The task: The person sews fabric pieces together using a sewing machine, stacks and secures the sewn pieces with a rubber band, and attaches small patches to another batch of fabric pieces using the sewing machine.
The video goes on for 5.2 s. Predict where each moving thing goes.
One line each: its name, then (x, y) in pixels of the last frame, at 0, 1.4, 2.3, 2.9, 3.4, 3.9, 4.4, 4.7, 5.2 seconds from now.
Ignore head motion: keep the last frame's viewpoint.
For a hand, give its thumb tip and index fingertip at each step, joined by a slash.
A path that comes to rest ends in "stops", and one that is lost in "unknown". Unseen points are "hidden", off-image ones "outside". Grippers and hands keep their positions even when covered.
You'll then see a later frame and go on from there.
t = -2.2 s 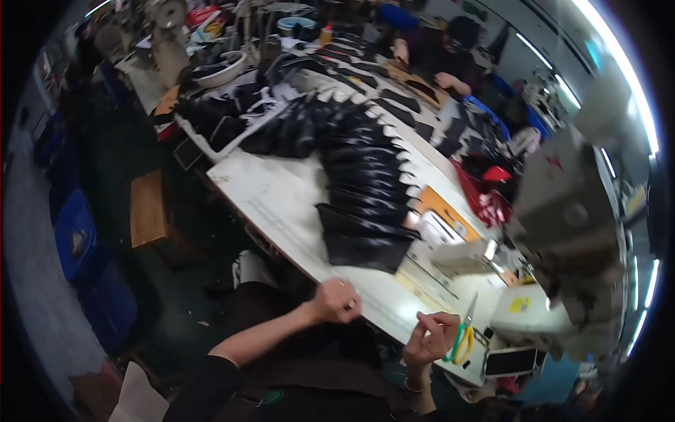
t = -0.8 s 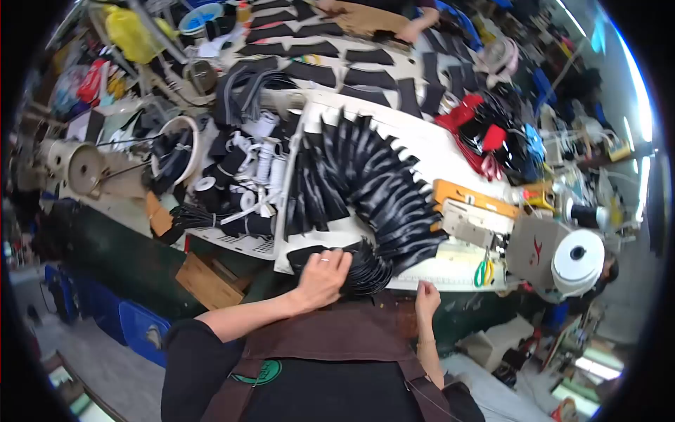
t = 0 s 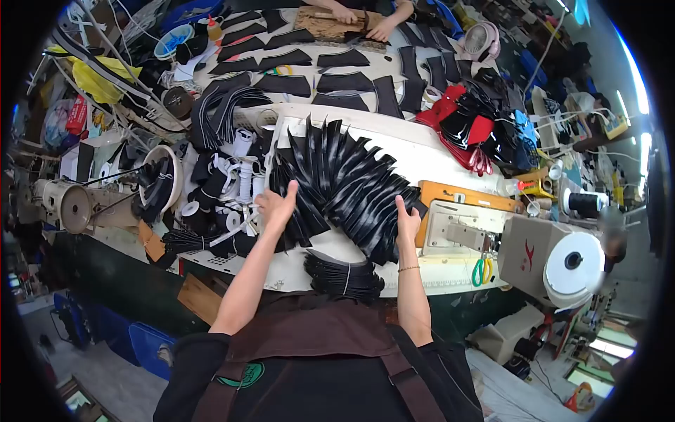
pile of long glossy black leather pieces: (346, 192) (340, 194) (338, 198) (345, 199) (354, 199) (355, 183) (380, 95) (398, 78) (406, 104)
left hand: (294, 182)/(266, 195) (329, 203)/(303, 183) (303, 190)/(279, 199) (311, 191)/(320, 195) (328, 179)/(353, 183) (338, 176)/(355, 170) (374, 81)/(389, 73) (397, 65)/(409, 59) (392, 96)/(388, 100)
right hand: (400, 199)/(406, 209) (373, 164)/(382, 152) (364, 179)/(394, 170) (363, 184)/(392, 179) (377, 173)/(394, 178) (366, 156)/(385, 153) (384, 66)/(397, 64) (400, 54)/(409, 52) (412, 86)/(412, 81)

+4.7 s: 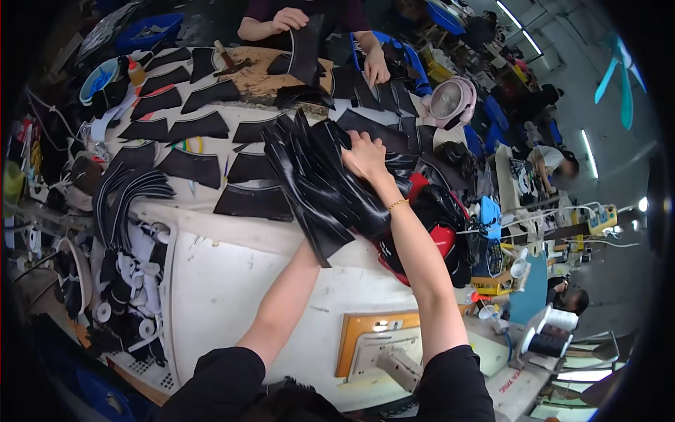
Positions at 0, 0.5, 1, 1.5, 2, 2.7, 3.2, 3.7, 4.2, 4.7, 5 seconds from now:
pile of long glossy black leather pieces: (327, 185) (342, 201) (339, 209) (336, 210) (332, 217) stops
stack of curved black leather pieces: (290, 396) (290, 396) (290, 396) (290, 396) (290, 396) (276, 374) (279, 380) (284, 382) (282, 377) (284, 381) (289, 385)
white rubber band: outside outside outside outside outside (284, 402) (294, 411) (299, 408) (292, 397) (292, 399) (298, 403)
small blue plastic basket: hidden hidden hidden hidden hidden hidden hidden hidden (428, 365) (466, 356) hidden
left hand: (323, 179)/(345, 163) (320, 201)/(316, 199) (325, 215)/(310, 221) (332, 251)/(333, 271) (210, 390)/(213, 388) (268, 400)/(240, 380) (284, 406)/(253, 403) (289, 404)/(268, 399) (286, 400)/(266, 393) (297, 405)/(278, 399) (310, 407)/(293, 405)
right hand: (336, 147)/(352, 138) (351, 179)/(354, 169) (352, 171)/(356, 159) (353, 167)/(362, 156) (280, 381)/(284, 361) (381, 416)/(388, 411) (451, 391)/(469, 378) (478, 320)/(491, 314) (436, 370)/(433, 370) (471, 361)/(469, 359) (479, 347)/(486, 340)

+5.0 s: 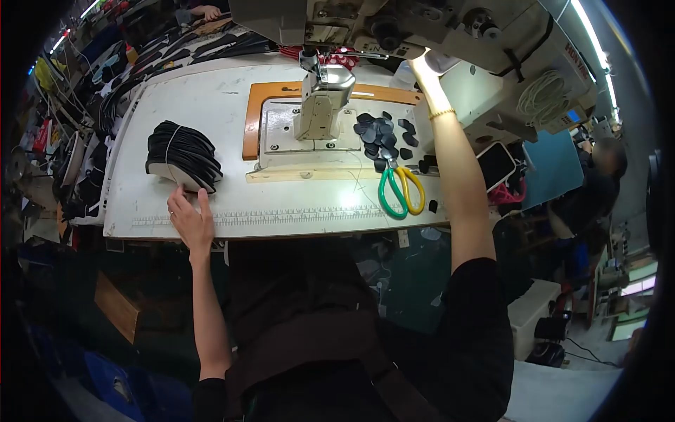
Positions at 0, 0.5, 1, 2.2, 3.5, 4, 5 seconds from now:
stack of curved black leather pieces: (184, 157) (183, 158) (184, 159) (184, 159) (240, 201) (259, 209) (245, 186)
white rubber band: (171, 141) (172, 142) (172, 142) (172, 142) (236, 184) hidden hidden
left hand: (202, 194)/(183, 189) (200, 191)/(186, 187) (187, 269)/(173, 264) (209, 269)/(216, 266) (216, 226)/(232, 199) (204, 268)/(257, 202) (213, 186)/(197, 175)
right hand: (416, 53)/(420, 44) (408, 59)/(419, 42) (432, 263)/(430, 266) (202, 209)/(215, 148) (266, 165)/(265, 163) (402, 168)/(401, 169) (521, 126)/(523, 126)

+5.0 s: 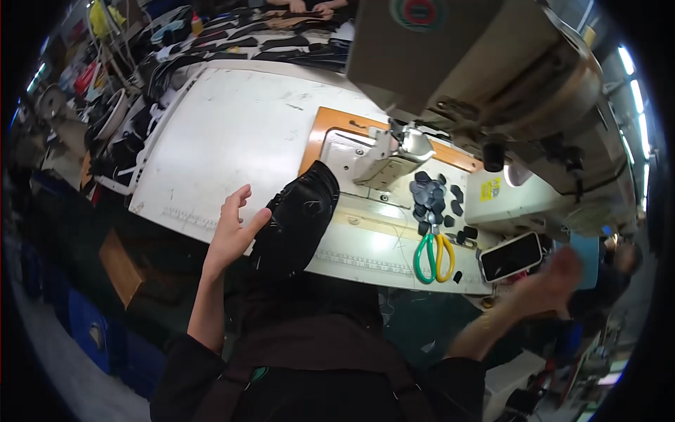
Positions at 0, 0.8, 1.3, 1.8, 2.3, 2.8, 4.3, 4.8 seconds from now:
stack of curved black leather pieces: (295, 222) (305, 217) (325, 207) stops
notched black leather piece: hidden hidden (331, 228) (352, 252) (360, 221) (362, 230) (365, 221) (363, 216)
small black leather patch: hidden hidden hidden hidden hidden (439, 209) (387, 204) (384, 201)
left hand: (264, 215)/(247, 193) (320, 226)/(288, 193) (351, 242)/(327, 200) (362, 246)/(359, 220) (359, 198)/(364, 200) (364, 212)/(369, 212) (380, 209)/(375, 210) (375, 201)/(370, 206)
right hand: (560, 249)/(562, 248) (329, 221)/(345, 205) (356, 227)/(364, 223) (434, 214)/(435, 206) (434, 206)/(437, 199) (435, 213)/(444, 203) (394, 208)/(395, 207) (387, 209)/(388, 210)

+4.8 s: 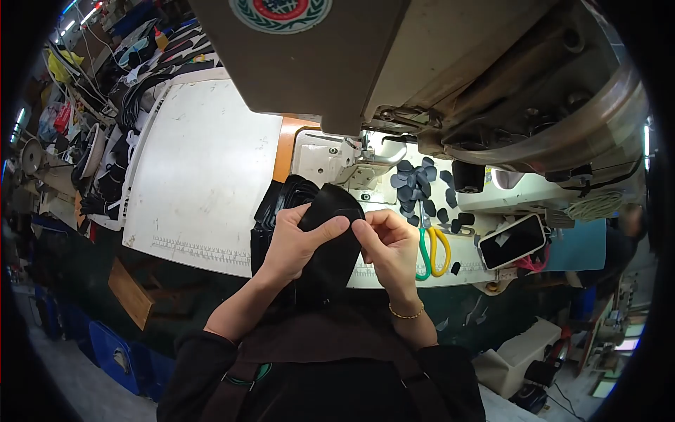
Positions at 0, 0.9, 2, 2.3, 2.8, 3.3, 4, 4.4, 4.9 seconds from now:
notched black leather piece: (330, 237) (335, 174) (374, 185) (391, 171) (379, 162) (373, 155) (370, 151) (365, 148) (365, 141)
small black leather patch: (351, 217) (361, 147) (361, 151) hidden hidden hidden hidden hidden hidden
left hand: (341, 220)/(337, 223) (350, 143)/(351, 138) (345, 149)/(345, 153) (347, 138)/(348, 142) (345, 135)/(350, 136) (351, 151)/(356, 165) (346, 126)/(350, 145) (346, 140)/(347, 163) (336, 147)/(341, 174)
right hand: (356, 227)/(357, 226) (359, 171)/(351, 191) (384, 211)/(382, 211) (412, 179)/(409, 180) (435, 170)/(433, 167) (453, 177)/(453, 169) (364, 188)/(358, 176) (382, 180)/(378, 163) (397, 174)/(387, 151)

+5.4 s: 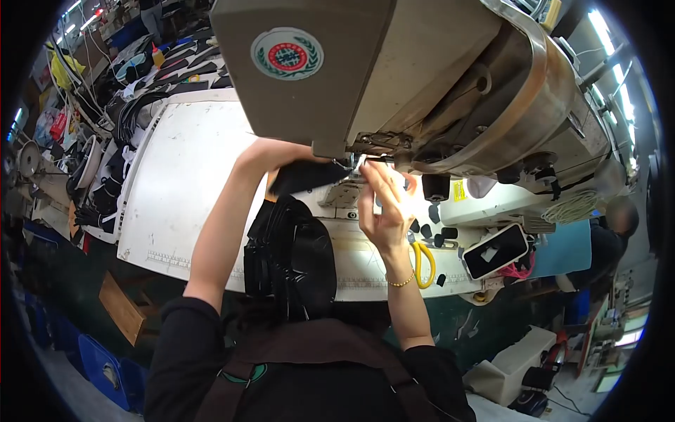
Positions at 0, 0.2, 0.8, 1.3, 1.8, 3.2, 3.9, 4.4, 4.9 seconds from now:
notched black leather piece: (311, 175) (321, 193) (326, 189) (233, 189) stops
notched black leather piece: (312, 264) (312, 264) (312, 264) (312, 264) (316, 258) (316, 236) (320, 198) (317, 190) (355, 206)
small black leather patch: hidden (341, 169) (340, 161) (245, 174) stops
small black leather patch: hidden hidden hidden (407, 202) (365, 236) (334, 219) (345, 171) stops
left hand: (321, 145)/(320, 133) (332, 178)/(333, 165) (329, 161)/(329, 157) (283, 227)/(263, 199) (319, 267)/(305, 234) (324, 221)/(321, 225) (335, 162)/(330, 160) (333, 148)/(332, 151) (335, 169)/(336, 172)
right hand: (372, 195)/(363, 174) (372, 193)/(361, 172) (451, 202)/(453, 193) (410, 207)/(410, 201) (374, 241)/(373, 237) (343, 219)/(357, 225) (337, 190)/(334, 210) (336, 183)/(331, 201) (370, 221)/(367, 219)

